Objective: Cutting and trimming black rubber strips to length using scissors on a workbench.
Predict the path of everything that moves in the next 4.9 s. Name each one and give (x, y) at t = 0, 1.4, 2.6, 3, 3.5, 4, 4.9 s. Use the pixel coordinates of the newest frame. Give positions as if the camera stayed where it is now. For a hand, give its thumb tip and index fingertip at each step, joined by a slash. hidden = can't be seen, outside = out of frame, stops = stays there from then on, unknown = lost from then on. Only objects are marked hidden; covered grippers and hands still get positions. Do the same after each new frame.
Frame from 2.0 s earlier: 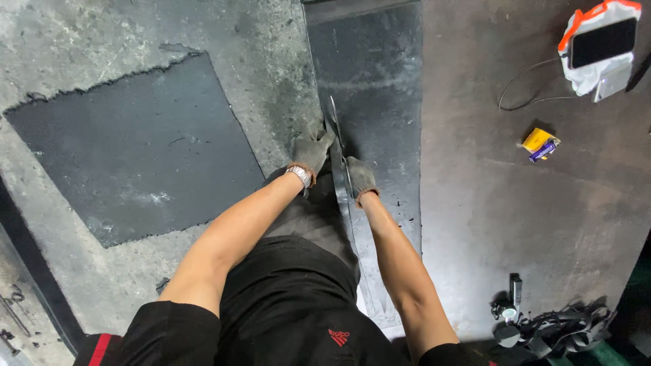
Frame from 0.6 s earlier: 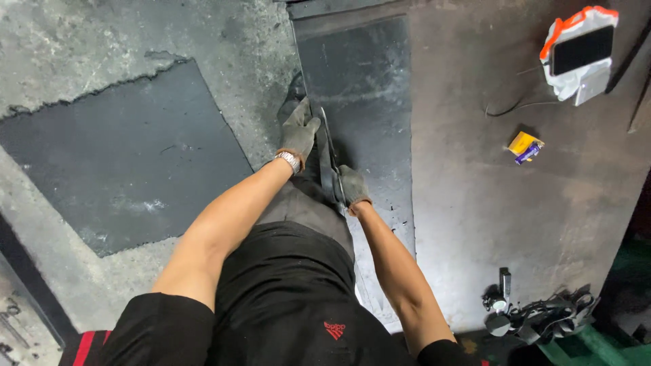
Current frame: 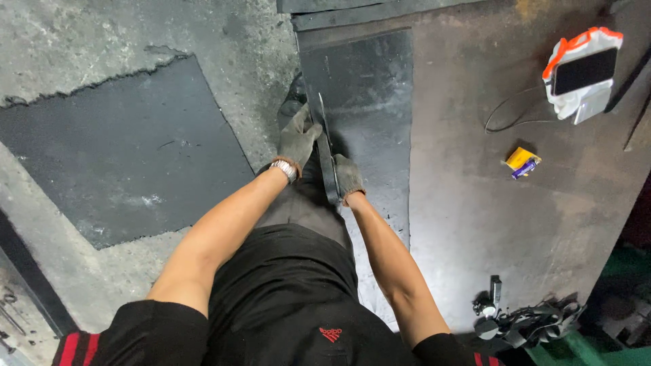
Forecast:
metal scissors: (329, 142) (325, 122) (319, 106) (316, 106) (373, 139) (371, 173) (371, 173)
narrow black rubber strip: (333, 195) (332, 188) (335, 187) (331, 193) (332, 183) (344, 212) (405, 192)
left hand: (319, 126)/(313, 100) (314, 101)/(307, 74) (311, 73)/(301, 56) (309, 79)/(304, 73) (331, 84)/(332, 77) (404, 163)/(418, 147) (532, 90)/(515, 85)
right hand: (325, 161)/(332, 165) (320, 136)/(329, 141) (321, 117)/(326, 125) (318, 118)/(323, 126) (361, 160)/(377, 167) (369, 193)/(391, 190) (398, 353)/(391, 346)

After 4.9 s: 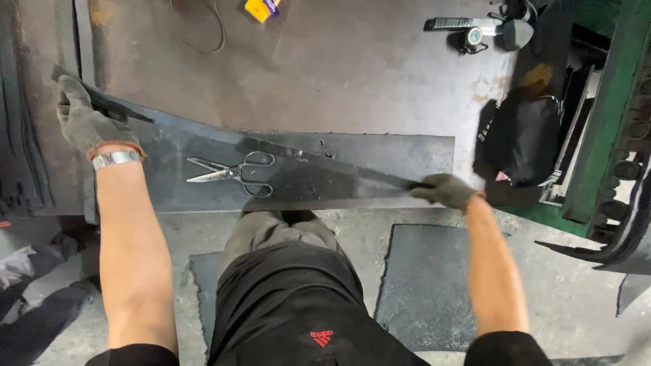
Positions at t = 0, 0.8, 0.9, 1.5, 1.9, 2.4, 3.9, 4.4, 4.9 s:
metal scissors: (234, 173) (234, 173) (234, 173) (312, 178) (431, 250) (443, 248) (499, 195) (493, 198) (481, 197)
narrow black rubber strip: (254, 144) (479, 166) stops
left hand: (68, 77)/(81, 81) (197, 145)/(185, 135) (220, 177)/(209, 158) (316, 205)/(303, 201) (416, 257)/(403, 250) (427, 229)/(421, 227) (441, 188)/(428, 205) (434, 209)/(426, 212) (439, 203)/(439, 204)
right hand: (408, 196)/(412, 196) (383, 163)/(395, 156) (366, 190)/(375, 183) (382, 234)/(383, 232) (454, 255)/(457, 242) (475, 261)/(478, 251) (507, 207)/(509, 201) (505, 210)/(511, 205) (496, 211)/(500, 207)

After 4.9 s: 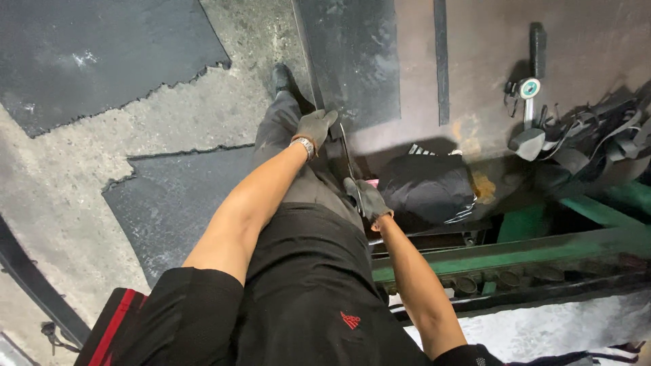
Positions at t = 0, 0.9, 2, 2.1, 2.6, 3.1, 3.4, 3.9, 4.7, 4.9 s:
metal scissors: (352, 171) (348, 158) (346, 159) (346, 159) (346, 157) (344, 139) (343, 138) (342, 136) (342, 126) (339, 112)
left hand: (335, 112)/(329, 120) (335, 129)/(336, 126) (333, 129)/(331, 126) (333, 129)/(333, 127) (333, 125)/(337, 129) (338, 129)/(341, 133) (338, 126)/(338, 130) (326, 102)/(316, 84) stops
right hand: (346, 181)/(348, 192) (344, 171)/(348, 187) (341, 174)/(348, 184) (342, 176)/(348, 182) (338, 171)/(346, 178) (336, 153)/(338, 168) (335, 149)/(340, 164) (335, 152)/(339, 165) (332, 140)/(335, 153) (333, 134)/(334, 144)

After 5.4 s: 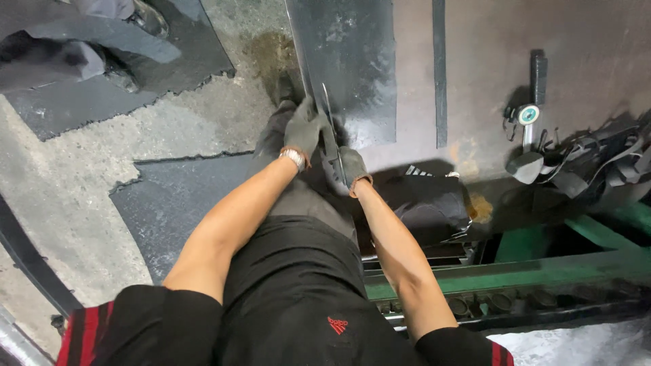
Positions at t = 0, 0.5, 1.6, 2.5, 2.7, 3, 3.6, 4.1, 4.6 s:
metal scissors: (335, 136) (332, 133) (329, 111) (327, 108) (327, 103) (325, 85) (322, 90) (318, 75) (316, 54)
narrow black rubber strip: (329, 137) (327, 139) (326, 115) (323, 110) (322, 105) (321, 94) (318, 88) (316, 81) (315, 69)
left hand: (323, 116)/(315, 95) (318, 98)/(305, 75) (320, 93)/(312, 69) (312, 69)/(300, 47) (312, 70)/(300, 47) (312, 64)/(301, 39) (304, 35)/(292, 14) (301, 33)/(290, 12) (304, 25)/(292, 4)
right hand: (325, 154)/(331, 163) (325, 154)/(334, 158) (325, 132)/(329, 133) (320, 130)/(329, 135) (323, 121)/(328, 121) (325, 101)/(320, 106) (324, 110)/(318, 100) (321, 97)/(313, 85) (318, 68)/(311, 75)

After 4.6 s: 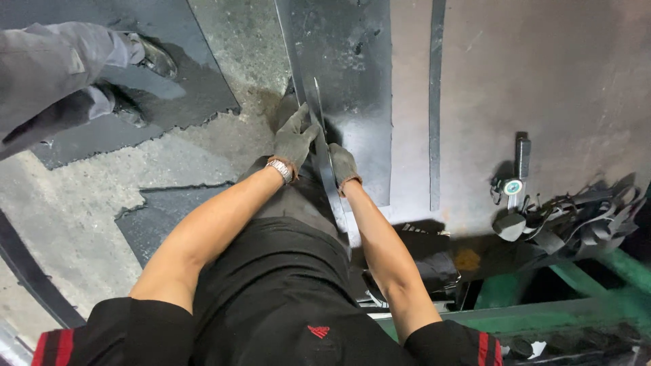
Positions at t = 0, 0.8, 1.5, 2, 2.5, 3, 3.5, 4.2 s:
metal scissors: (323, 130) (325, 135) (321, 119) (321, 115) (320, 115) (322, 116) (319, 93) (312, 94)
narrow black rubber strip: (324, 161) (324, 150) (322, 146) (317, 137) (312, 126) (311, 119) (309, 89) (304, 90)
left hand: (316, 126)/(305, 103) (310, 98)/(299, 75) (307, 95)/(299, 73) (308, 94)/(299, 72) (301, 68)/(289, 44) (299, 63)/(287, 41) (304, 58)/(295, 32) (295, 30)/(283, 8)
right hand: (325, 144)/(318, 147) (319, 153)/(324, 157) (319, 137)/(322, 143) (323, 132)/(322, 136) (316, 132)/(322, 138) (320, 133)/(327, 135) (314, 115)/(320, 119) (310, 109)/(315, 113)

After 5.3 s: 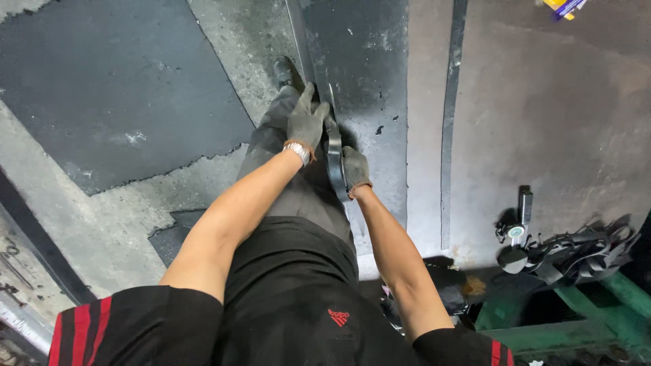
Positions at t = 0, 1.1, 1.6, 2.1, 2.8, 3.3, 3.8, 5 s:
metal scissors: (339, 140) (335, 113) (334, 112) (332, 112) (330, 92) (327, 87) (326, 58) (322, 59)
narrow black rubber strip: (334, 158) (330, 138) (324, 133) (323, 123) (320, 97) (314, 97) (312, 87) (307, 76)
left hand: (327, 108)/(312, 86) (323, 91)/(310, 71) (321, 70)/(314, 50) (318, 61)/(314, 44) (313, 37)/(306, 22) (310, 25)/(308, 11) (310, 28)/(309, 20) outside/(299, 2)
right hand: (330, 152)/(336, 153) (326, 137)/(336, 137) (326, 127)/(335, 135) (325, 122)/(336, 133) (327, 106)/(331, 112) (325, 106)/(332, 114) (323, 81)/(331, 87) (315, 79)/(326, 84)

